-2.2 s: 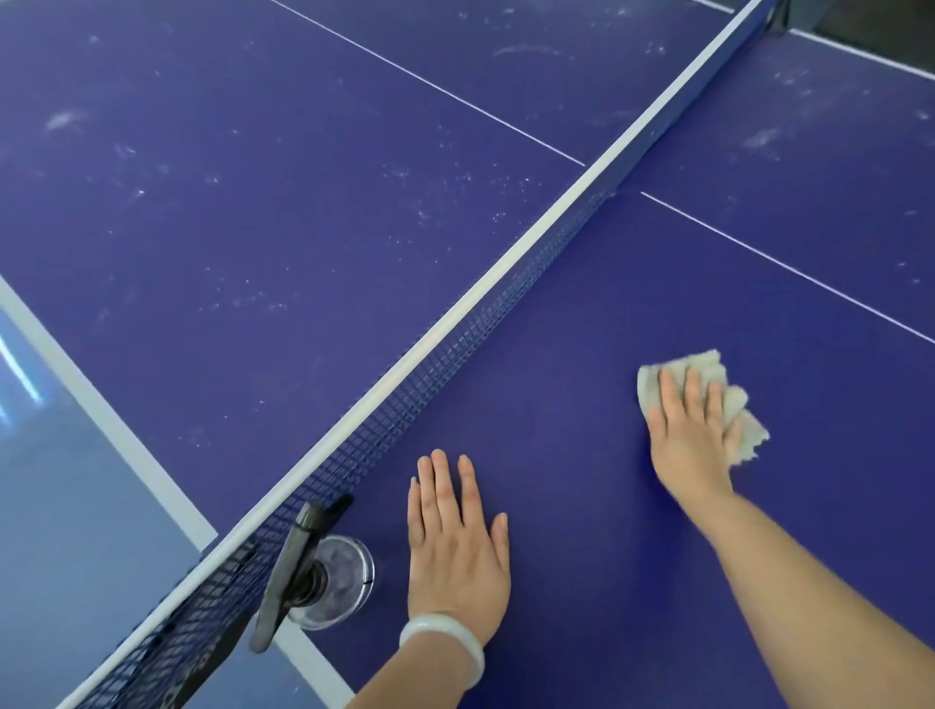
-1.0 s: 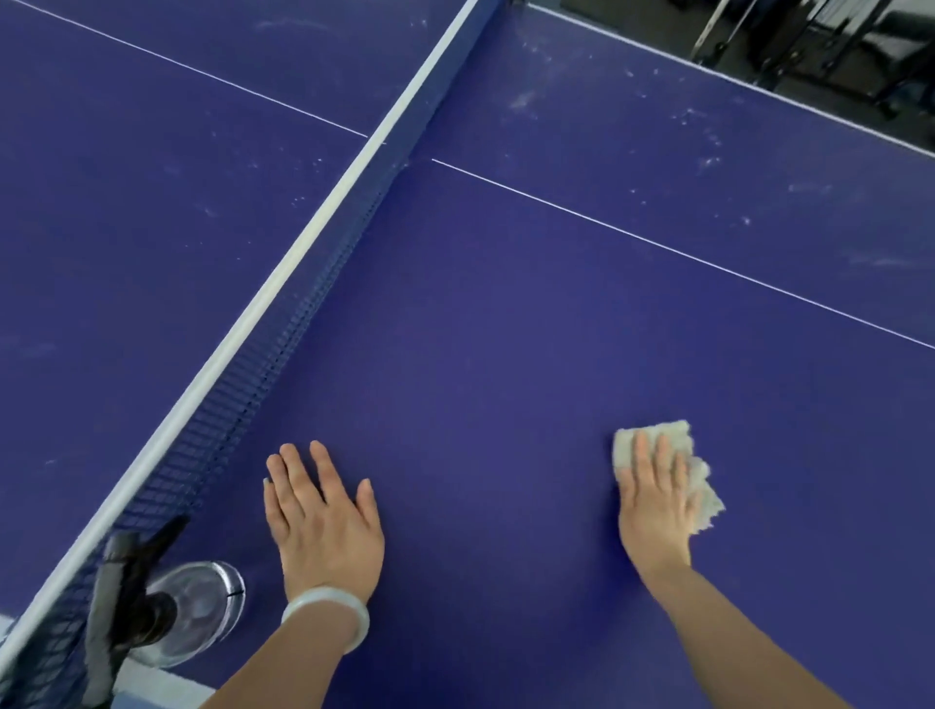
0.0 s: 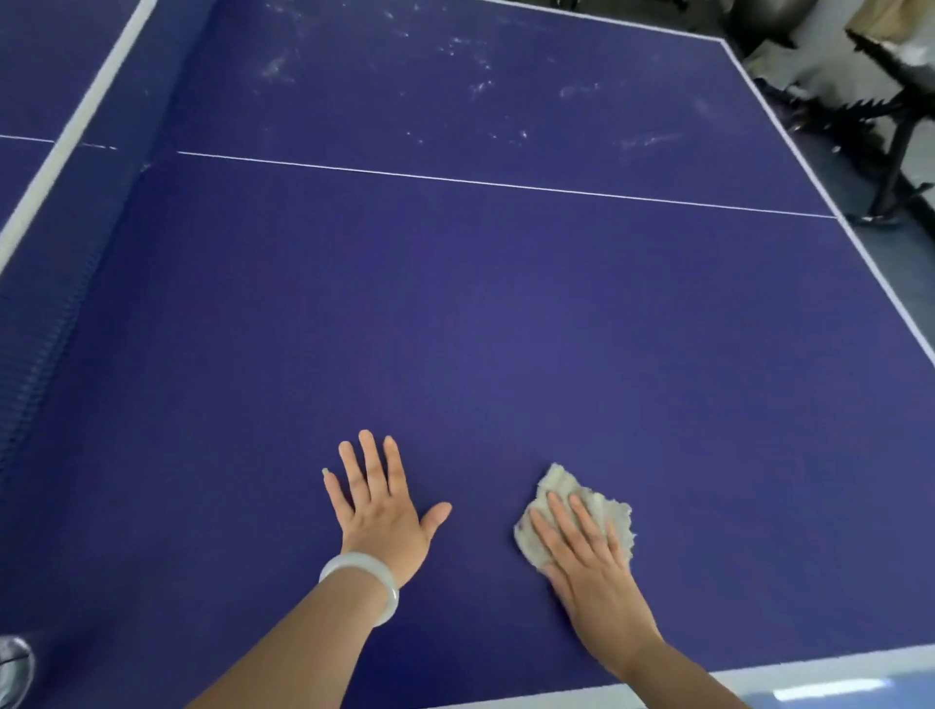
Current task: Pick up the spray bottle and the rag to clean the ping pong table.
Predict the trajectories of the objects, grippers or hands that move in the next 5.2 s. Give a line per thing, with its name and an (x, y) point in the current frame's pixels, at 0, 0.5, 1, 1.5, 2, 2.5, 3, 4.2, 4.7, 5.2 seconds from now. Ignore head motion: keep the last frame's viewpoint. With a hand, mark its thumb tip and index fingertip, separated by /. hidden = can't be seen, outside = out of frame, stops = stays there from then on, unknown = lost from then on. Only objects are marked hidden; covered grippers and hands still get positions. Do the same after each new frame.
light grey rag: (574, 523) (506, 610) (733, 611) (830, 605) (892, 620) outside outside outside outside outside
left hand: (442, 489)/(376, 438) (444, 497)/(382, 439) (652, 553)/(619, 483) (655, 557)/(627, 489) (694, 560)/(626, 484) (852, 554)/(835, 483) (919, 566)/(851, 479) outside outside/(929, 476) outside
right hand: (563, 559)/(544, 511) (482, 656)/(471, 590) (697, 628)/(697, 576) (790, 602)/(799, 559) (844, 619)/(872, 581) (925, 625)/outside outside outside outside outside

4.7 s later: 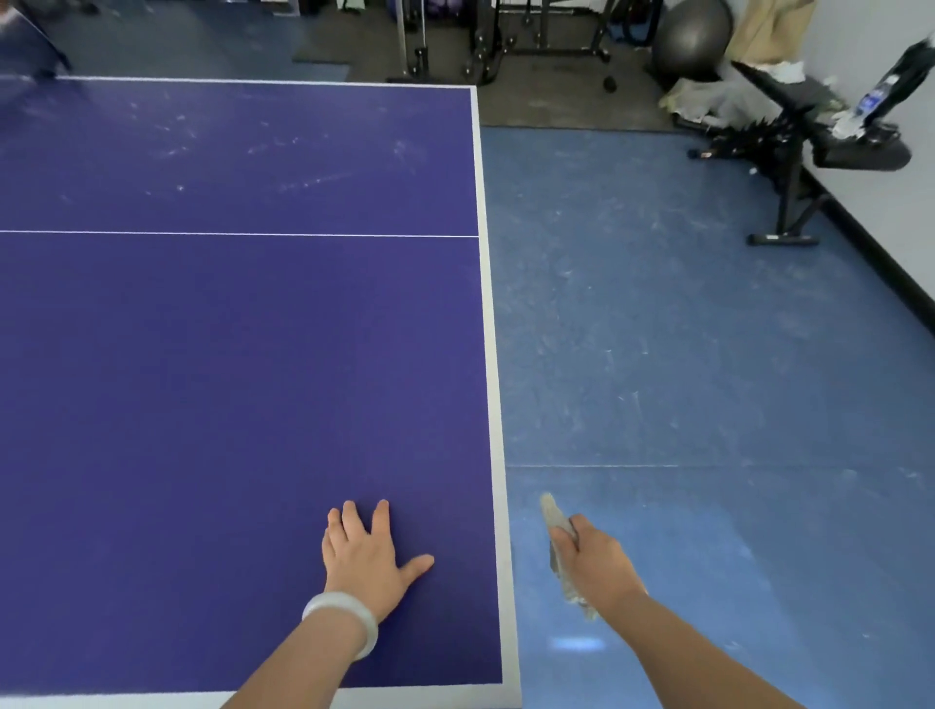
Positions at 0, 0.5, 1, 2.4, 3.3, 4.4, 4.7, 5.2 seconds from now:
light grey rag: (564, 553) (661, 454) (673, 320) (449, 210) (374, 207) (459, 215) (456, 173) (438, 162)
left hand: (432, 551)/(379, 496) (541, 453)/(506, 436) (550, 344)/(524, 339) (430, 249)/(385, 247) (432, 250)/(386, 247) (428, 254)/(385, 251) (423, 233)/(387, 246) (439, 213)/(397, 239)
right hand: (559, 525)/(569, 546) (646, 434)/(660, 453) (662, 302)/(670, 314) (455, 224)/(436, 214) (374, 224)/(349, 212) (463, 232)/(437, 226) (460, 187)/(438, 185) (447, 174)/(422, 173)

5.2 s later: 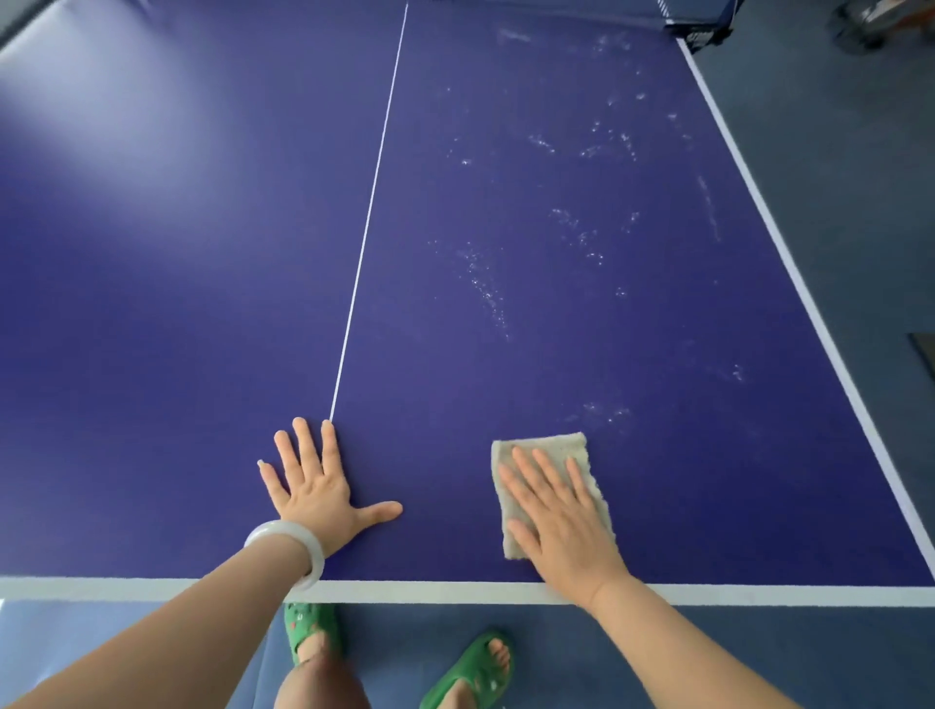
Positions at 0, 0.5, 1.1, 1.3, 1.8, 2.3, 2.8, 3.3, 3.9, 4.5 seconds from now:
light grey rag: (549, 493) (514, 440) (516, 437) (663, 442) (591, 511) (652, 521) (713, 524) (740, 520) (796, 524) (863, 432)
left hand: (405, 497)/(318, 421) (407, 500)/(321, 421) (406, 499)/(321, 419) (406, 498)/(320, 419) (405, 497)/(322, 419) (551, 477)/(516, 416) (604, 482)/(541, 421) (603, 484)/(539, 422) (631, 470)/(583, 401) (666, 466)/(615, 373)
right hand: (516, 514)/(514, 460) (490, 464)/(478, 417) (483, 455)/(480, 408) (625, 428)/(652, 402) (555, 515)/(568, 473) (615, 532)/(612, 484) (677, 544)/(664, 491) (705, 530)/(698, 479) (758, 533)/(753, 484) (833, 426)/(843, 390)

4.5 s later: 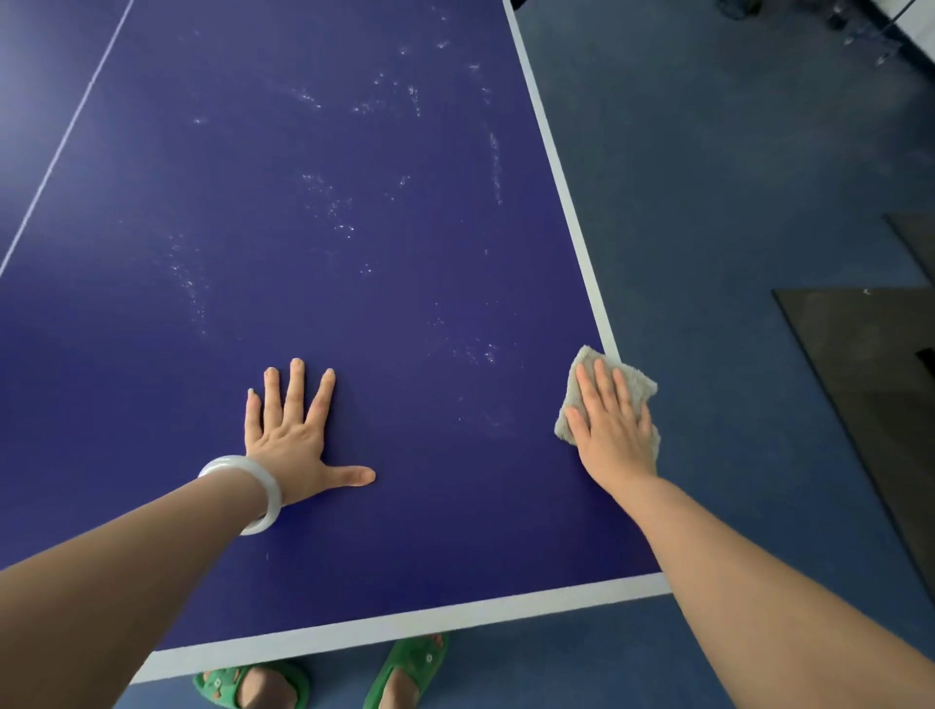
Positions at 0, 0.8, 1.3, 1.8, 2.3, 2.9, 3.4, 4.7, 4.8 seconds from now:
light grey rag: (608, 408) (450, 321) (495, 359) (505, 391) (482, 415) (474, 464) (449, 424) (440, 358) (396, 387)
left hand: (381, 472)/(323, 367) (380, 473)/(324, 366) (380, 473)/(321, 365) (380, 473)/(323, 367) (380, 473)/(322, 367) (379, 471)/(324, 366) (339, 443)/(313, 366) (187, 451)/(92, 400) (186, 451)/(91, 401)
right hand: (579, 403)/(593, 363) (416, 315)/(429, 287) (459, 355)/(480, 320) (468, 393)/(489, 350) (449, 422)/(461, 373) (432, 485)/(437, 428) (410, 446)/(423, 391) (398, 356)/(427, 320) (351, 394)/(376, 349)

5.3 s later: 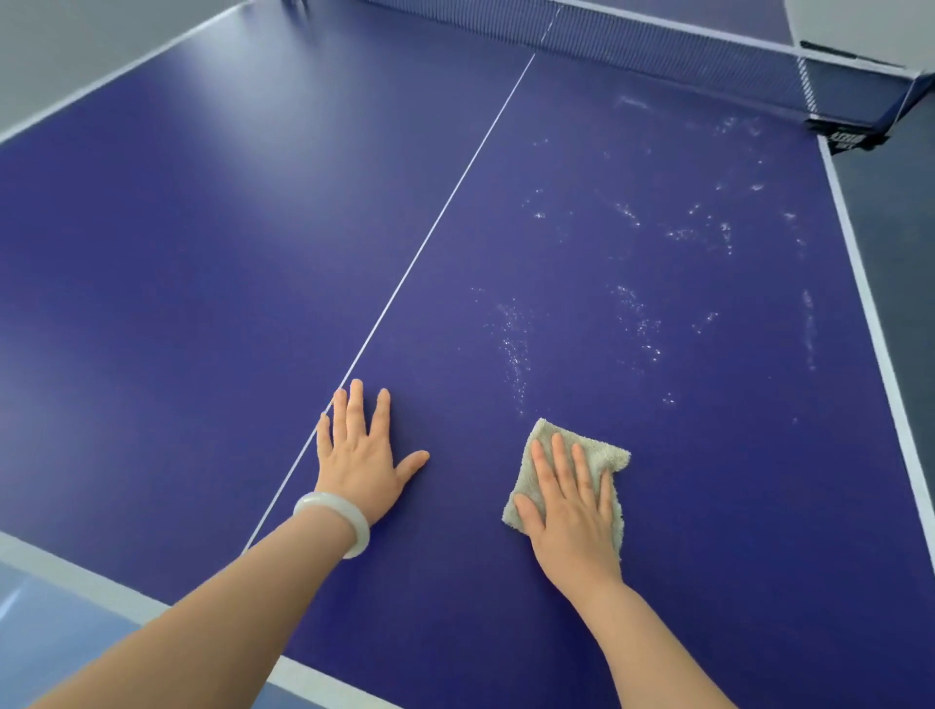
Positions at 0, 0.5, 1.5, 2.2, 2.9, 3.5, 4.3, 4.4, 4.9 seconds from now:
light grey rag: (567, 484) (584, 425) (455, 314) (559, 373) (538, 471) (715, 603) (888, 657) (809, 628) (847, 528)
left hand: (422, 444)/(379, 386) (417, 425)/(353, 351) (417, 429)/(348, 350) (417, 423)/(346, 350) (417, 427)/(352, 353) (481, 476)/(445, 396) (644, 615)/(574, 503) (641, 614)/(576, 504) (641, 617)/(565, 503)
right hand: (528, 492)/(548, 440) (546, 420)/(576, 384) (426, 321)/(434, 288) (523, 357)/(555, 337) (506, 482)/(517, 434) (675, 596)/(702, 547) (831, 633)/(869, 591) (756, 624)/(778, 566) (806, 528)/(821, 479)

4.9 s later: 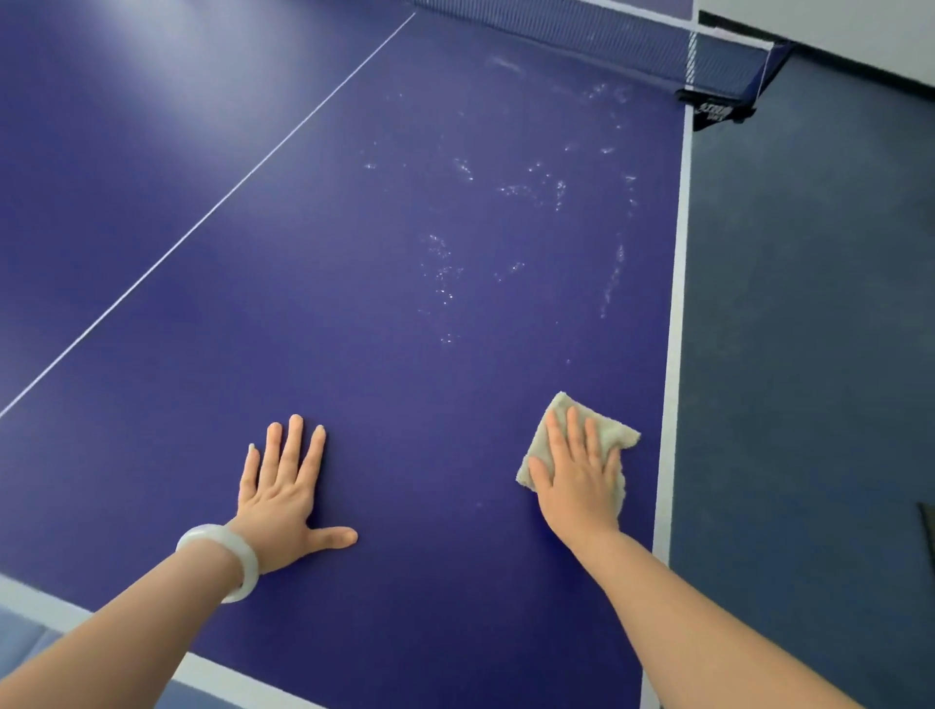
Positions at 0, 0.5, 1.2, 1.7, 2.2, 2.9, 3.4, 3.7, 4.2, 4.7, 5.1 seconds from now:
light grey rag: (576, 453) (618, 432) (616, 421) (609, 387) (602, 320) (612, 326) (628, 313) (658, 294) (662, 287) (638, 283) (643, 233)
left hand: (362, 532)/(303, 427) (531, 498)/(450, 449) (548, 487)/(456, 449) (551, 487)/(455, 454) (565, 446)/(489, 413) (617, 407)/(525, 400) (612, 408)/(526, 399) (596, 408)/(520, 404) (604, 321)/(533, 338) (604, 323)/(542, 336) (606, 321)/(541, 335)
right hand: (541, 454)/(564, 409) (588, 452)/(589, 403) (598, 450)/(576, 402) (599, 420)/(568, 383) (582, 343)/(568, 301) (608, 356)/(578, 323) (625, 342)/(597, 306) (661, 323)/(625, 304) (663, 314)/(631, 295) (638, 311)/(606, 287) (628, 250)/(615, 218)

